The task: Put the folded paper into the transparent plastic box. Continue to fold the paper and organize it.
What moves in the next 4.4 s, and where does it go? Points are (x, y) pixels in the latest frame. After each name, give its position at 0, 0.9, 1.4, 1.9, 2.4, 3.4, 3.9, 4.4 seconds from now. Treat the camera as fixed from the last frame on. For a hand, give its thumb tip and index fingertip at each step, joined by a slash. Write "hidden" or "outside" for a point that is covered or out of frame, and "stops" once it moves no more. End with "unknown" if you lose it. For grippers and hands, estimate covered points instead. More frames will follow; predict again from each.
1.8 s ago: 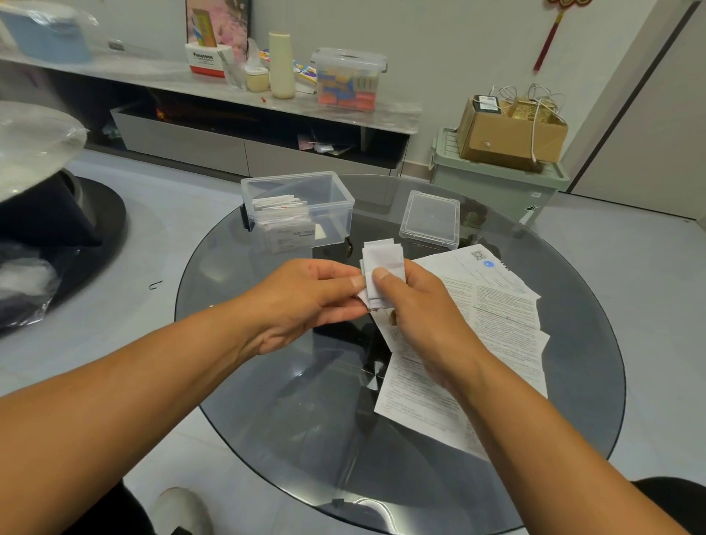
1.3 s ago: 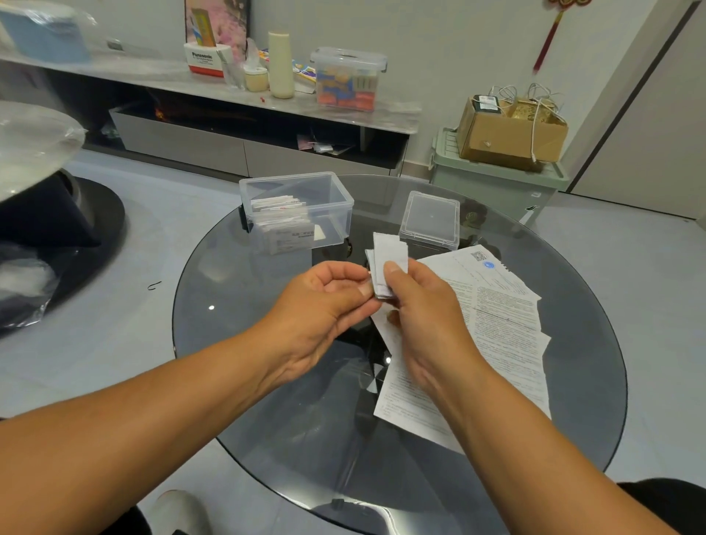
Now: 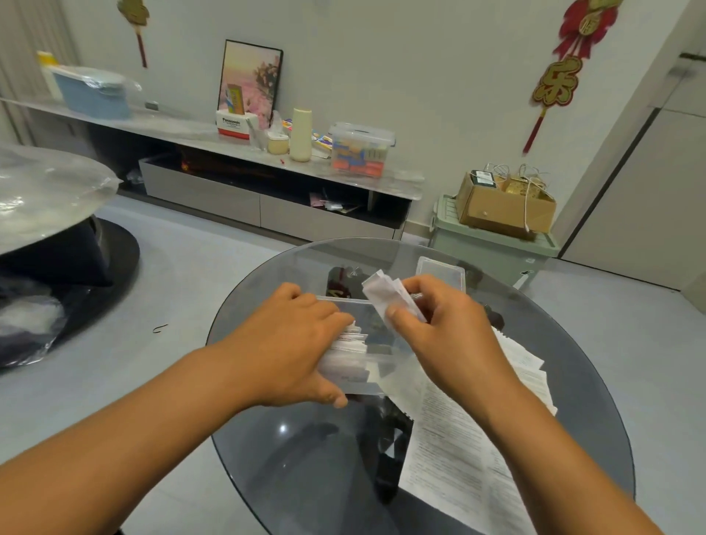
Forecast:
transparent plastic box: (353, 347) (341, 347) (337, 351) (328, 310) (315, 287) stops
large densely printed leaflet: (469, 447) (469, 447) (469, 447) (469, 447) (480, 452) (507, 446) (471, 441) (470, 438)
left hand: (357, 398)/(360, 316) (333, 387)/(344, 349) (327, 376)/(313, 351) (319, 338)/(298, 321) (379, 409)/(423, 371) (471, 520)/(460, 407) (435, 450)/(443, 393) (452, 441)/(444, 397)
right hand: (388, 302)/(390, 290) (365, 319)/(359, 323) (324, 324)/(328, 337) (348, 278)/(345, 282) (479, 356)/(464, 353) (536, 357)/(530, 353) (494, 388)/(478, 375) (488, 414)/(480, 381)

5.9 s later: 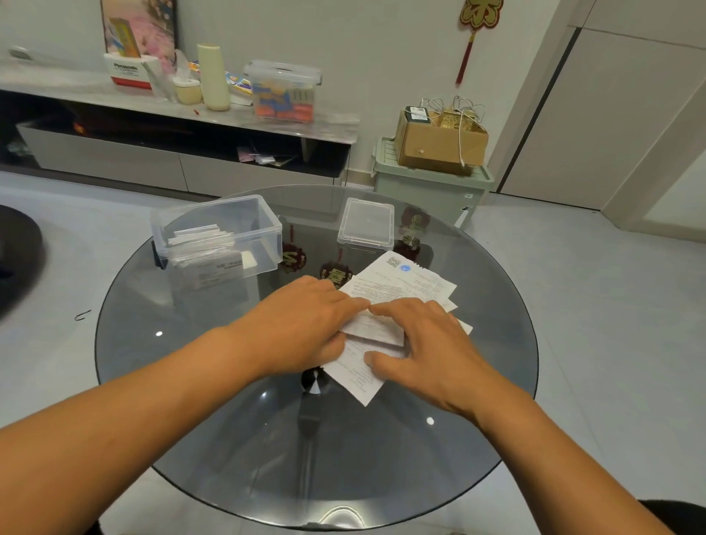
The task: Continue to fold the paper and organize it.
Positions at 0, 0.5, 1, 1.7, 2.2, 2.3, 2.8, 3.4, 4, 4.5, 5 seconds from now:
large densely printed leaflet: (373, 325) (375, 316) (380, 322) (376, 307) (256, 301) (250, 306) (256, 286) stops
paper with QR code and blue logo: (388, 292) (388, 292) (388, 292) (388, 292) (388, 292) (388, 292) (388, 292) (374, 331) (369, 317) (373, 344) (371, 328)
left hand: (348, 330)/(368, 305) (365, 331)/(375, 283) (358, 330)/(367, 322) (356, 311)/(358, 267) (244, 281)/(250, 274) (233, 292)/(248, 282) (295, 308)/(285, 277) (343, 330)/(335, 291) (324, 313)/(322, 289) (340, 357)/(345, 351) (345, 342)/(317, 309)
right hand: (369, 352)/(369, 306) (369, 335)/(391, 281) (373, 354)/(379, 316) (356, 320)/(378, 301) (394, 343)/(365, 310) (404, 355)/(371, 318) (391, 370)/(377, 324) (392, 371)/(366, 324) (394, 399)/(373, 314) (393, 354)/(389, 344) (402, 328)/(422, 323)

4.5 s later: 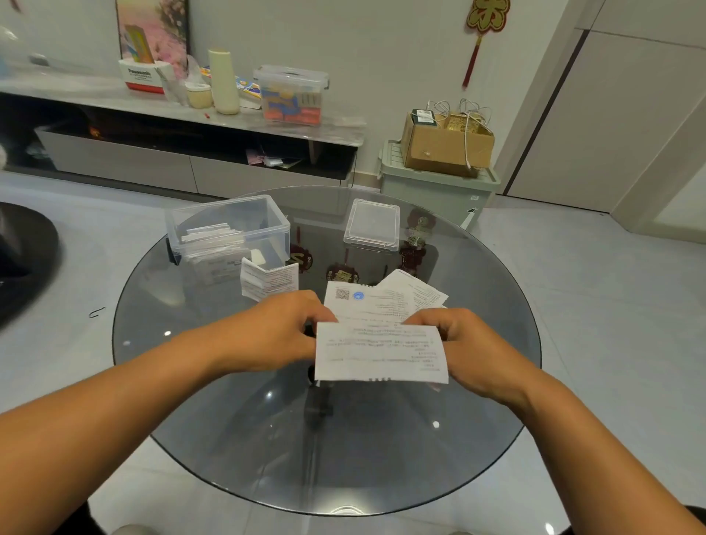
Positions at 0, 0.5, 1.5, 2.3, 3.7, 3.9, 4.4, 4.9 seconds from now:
paper with QR code and blue logo: (378, 340) (376, 324) (372, 325) (341, 323) (347, 322) (357, 316) (338, 306) (311, 284)
white leaflet with bold heading: (378, 359) (378, 359) (378, 359) (389, 326) (360, 346) stops
left hand: (346, 352)/(350, 346) (351, 338)/(324, 305) (348, 333)/(355, 328) (330, 341)/(367, 331) (362, 337)/(348, 329) (350, 334)/(355, 318) (331, 325)/(345, 311) (288, 295)/(304, 293)
right hand: (397, 350)/(393, 340) (406, 325)/(427, 320) (392, 333)/(382, 327) (386, 319)/(409, 334) (378, 315)/(371, 312) (376, 332)/(366, 304) (351, 327)/(345, 305) (354, 391)/(362, 316)

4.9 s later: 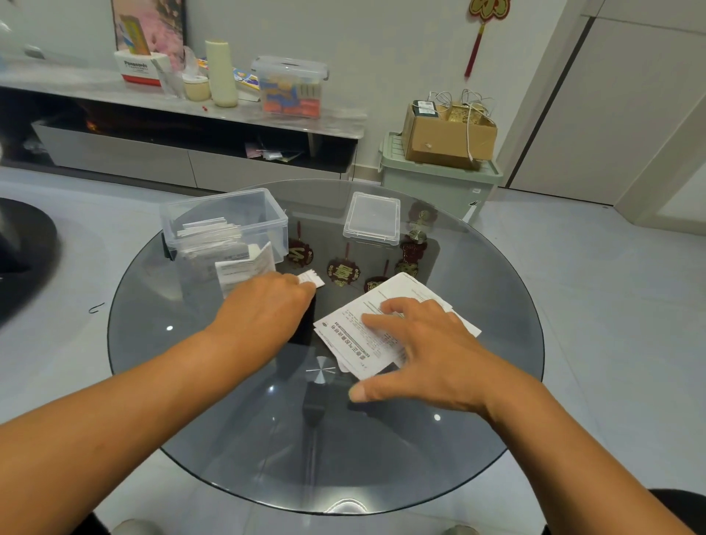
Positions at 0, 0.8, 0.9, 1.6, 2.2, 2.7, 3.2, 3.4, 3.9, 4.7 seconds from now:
white leaflet with bold heading: (370, 325) (383, 332) (383, 333) (395, 322) (389, 306) (389, 314) (391, 313) (386, 306) (381, 303) (390, 307)
left hand: (286, 290)/(303, 288) (345, 359)/(379, 336) (356, 389)/(376, 343) (364, 334)/(353, 342) (372, 336)/(364, 242) (365, 334)/(373, 310) (362, 332)/(361, 325) (370, 318)/(364, 321) (370, 311)/(373, 275) (348, 310)/(364, 303)
right hand: (352, 388)/(361, 311) (428, 374)/(417, 360) (432, 373)/(420, 362) (417, 366)/(403, 333) (372, 332)/(409, 283) (391, 352)/(399, 305) (402, 357)/(386, 298) (409, 323)/(387, 297) (387, 306)/(413, 287) (386, 338)/(380, 278)

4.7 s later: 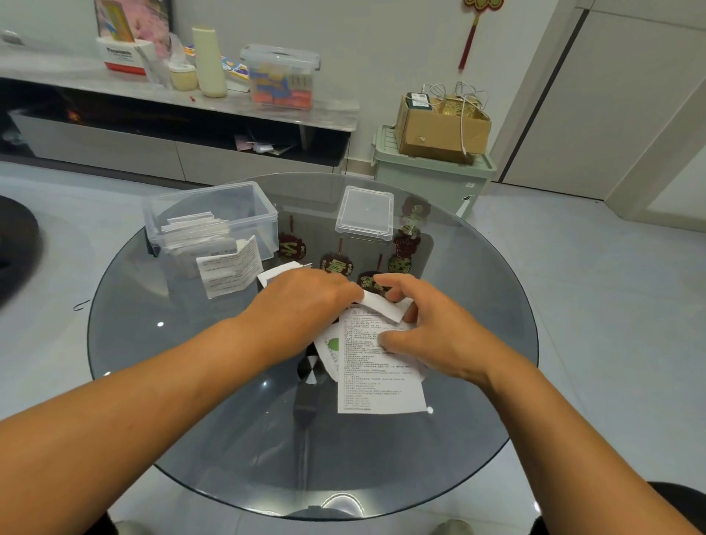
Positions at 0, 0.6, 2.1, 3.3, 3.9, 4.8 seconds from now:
white leaflet with bold heading: (383, 306) (359, 308) (327, 282) stops
small white printed leaflet: (378, 362) (378, 362) (384, 369) (376, 332) (366, 330) (356, 337)
left hand: (340, 307)/(357, 300) (333, 315)/(362, 281) (364, 373)/(383, 331) (369, 349)/(370, 305) (369, 352)/(364, 287) (352, 339)/(363, 311)
right hand: (379, 336)/(373, 274) (354, 315)/(374, 319) (393, 372)/(388, 316) (397, 284)/(415, 330) (383, 322)/(375, 309) (382, 353)/(370, 327)

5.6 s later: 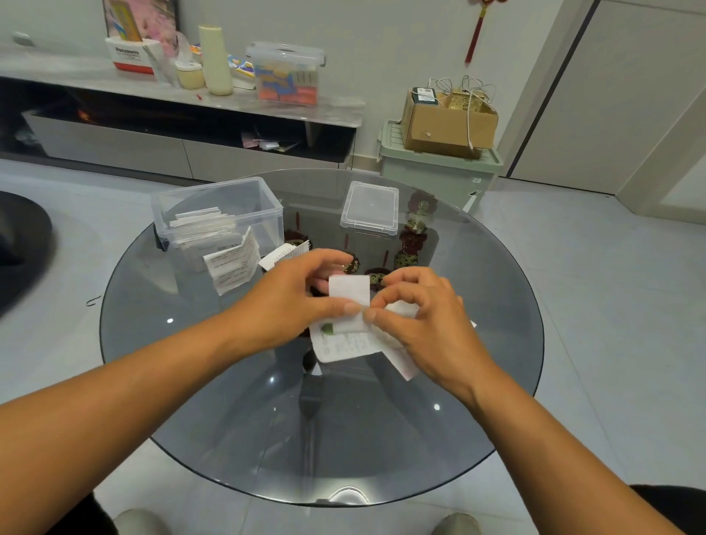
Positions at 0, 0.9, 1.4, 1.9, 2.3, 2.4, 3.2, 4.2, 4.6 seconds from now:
small white printed leaflet: (350, 302) (363, 302) (280, 283) (273, 283) (268, 283) stops
white leaflet with green dot: (345, 342) (345, 342) (340, 332) (347, 315) (348, 310) (349, 309) (364, 320) (361, 334) (358, 335)
left hand: (353, 303)/(354, 262) (355, 306)/(350, 313) (294, 281)/(268, 250) (300, 317)/(356, 302) (329, 370)/(351, 334) (331, 358)/(344, 335) (359, 336)/(357, 282) (338, 330)/(355, 336) (343, 332)/(361, 322)
right hand: (363, 310)/(369, 315) (361, 316)/(380, 277) (304, 363)/(331, 318) (356, 352)/(347, 349) (335, 380)/(343, 342) (331, 363)/(338, 349) (377, 305)/(386, 299) (384, 345)/(359, 294) (367, 336)/(368, 329)

